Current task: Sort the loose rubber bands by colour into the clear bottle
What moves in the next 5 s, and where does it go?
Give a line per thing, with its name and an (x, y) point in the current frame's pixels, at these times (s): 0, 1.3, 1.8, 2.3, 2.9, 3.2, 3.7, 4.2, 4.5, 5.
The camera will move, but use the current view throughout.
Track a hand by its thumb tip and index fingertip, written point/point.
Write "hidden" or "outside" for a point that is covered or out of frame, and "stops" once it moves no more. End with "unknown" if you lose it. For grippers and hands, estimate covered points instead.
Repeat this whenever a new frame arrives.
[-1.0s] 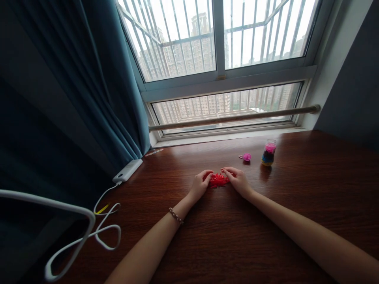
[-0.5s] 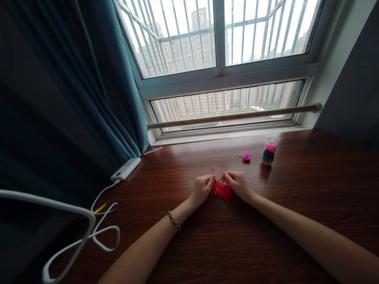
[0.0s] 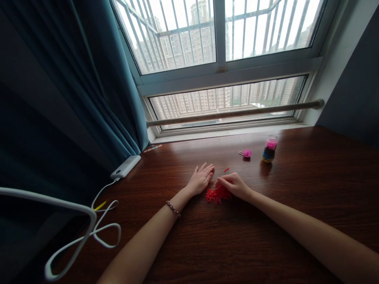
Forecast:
bunch of red rubber bands: (218, 194) (222, 200) (222, 200) (221, 200) (224, 202) stops
left hand: (213, 174)/(216, 167) (215, 175)/(218, 183) (208, 202)/(208, 192) (222, 212)/(221, 193) (223, 204)/(225, 200) (223, 202)/(222, 198) (224, 206)/(228, 202) (219, 199)/(223, 197) (222, 201)/(227, 187) (216, 192)/(219, 186)
right hand: (219, 179)/(216, 187) (223, 173)/(220, 181) (237, 190)/(235, 193) (230, 203)/(223, 200) (227, 203)/(221, 194) (227, 205)/(221, 201) (227, 202)/(224, 202) (232, 193)/(231, 193) (231, 199)/(228, 198) (232, 204)/(227, 203)

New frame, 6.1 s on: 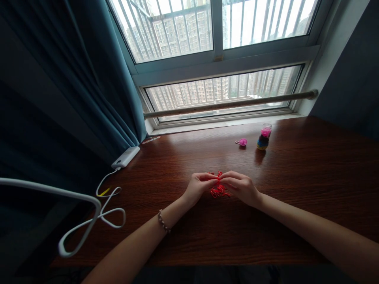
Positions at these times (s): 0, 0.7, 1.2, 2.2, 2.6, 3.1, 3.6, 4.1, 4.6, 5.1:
clear bottle of coloured rubber bands: (264, 137) (264, 137) (260, 140) (232, 166) stops
left hand: (218, 181)/(219, 178) (212, 176)/(212, 175) (211, 174)/(211, 171) (217, 163)/(217, 162) (216, 162)/(217, 162) (214, 159)/(218, 158) (215, 161)/(216, 161) (211, 156)/(220, 160) (218, 161)/(222, 164) (210, 154)/(212, 154)
right hand: (225, 185)/(219, 184) (264, 143)/(284, 129) (255, 147)/(258, 139) (236, 180)/(230, 166) (236, 181)/(229, 167) (236, 181)/(230, 166) (236, 182)/(230, 166) (237, 179)/(232, 164) stops

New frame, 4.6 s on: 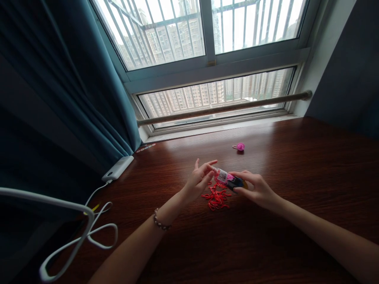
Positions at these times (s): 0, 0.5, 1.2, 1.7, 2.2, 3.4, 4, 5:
clear bottle of coloured rubber bands: (231, 180) (229, 178) (235, 167) (235, 168) (231, 174) (231, 183) (228, 178) (229, 178)
left hand: (215, 172)/(219, 175) (206, 164)/(207, 164) (214, 192)/(212, 188) (210, 202)/(210, 203) (205, 168)/(204, 165) (220, 189)/(225, 181) (212, 173)/(217, 168) (209, 169)/(212, 169)
right hand: (236, 190)/(230, 174) (236, 187)/(231, 173) (241, 175)/(238, 163) (241, 175)/(238, 164) (237, 183)/(233, 169) (236, 189)/(230, 176) stops

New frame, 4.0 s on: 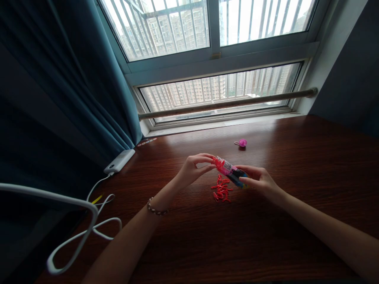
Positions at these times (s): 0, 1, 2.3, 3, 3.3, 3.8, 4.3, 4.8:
clear bottle of coloured rubber bands: (232, 173) (232, 173) (232, 173) (196, 162) (191, 166) (195, 169) (200, 175) (206, 182)
bunch of red rubber bands: (221, 190) (221, 190) (221, 190) (221, 190) (218, 195) (220, 192) (220, 193) (223, 198)
left hand: (216, 167)/(220, 163) (213, 163)/(215, 163) (205, 154)/(208, 151) (203, 169)/(200, 156) (198, 172)/(194, 160) (202, 176)/(196, 168) (203, 181)/(201, 172) (208, 188)/(207, 178)
right hand: (241, 180)/(233, 167) (240, 181)/(234, 168) (242, 181)/(234, 167) (223, 184)/(214, 179) (213, 198)/(208, 186) (217, 195)/(217, 189) (222, 188)/(221, 192) (220, 179)/(220, 178)

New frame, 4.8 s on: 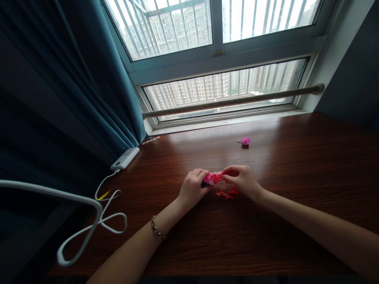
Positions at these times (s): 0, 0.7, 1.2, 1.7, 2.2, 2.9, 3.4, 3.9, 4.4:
clear bottle of coloured rubber bands: (208, 179) (207, 177) (209, 180) (207, 178) (207, 180) (199, 169) (200, 170) (201, 171) (204, 173)
left hand: (211, 185)/(210, 176) (212, 182)/(208, 173) (216, 186)/(212, 176) (214, 183)/(209, 173) (215, 186)/(211, 174) (205, 174)/(200, 165) (205, 175)/(200, 166) (207, 176)/(202, 167) (209, 178)/(205, 169)
right hand: (223, 176)/(222, 175) (224, 175)/(223, 159) (218, 188)/(217, 159) (228, 177)/(223, 162) (222, 182)/(217, 166) (220, 196)/(218, 197) (233, 187)/(230, 188) (230, 197)/(229, 199) (226, 176)/(224, 177)

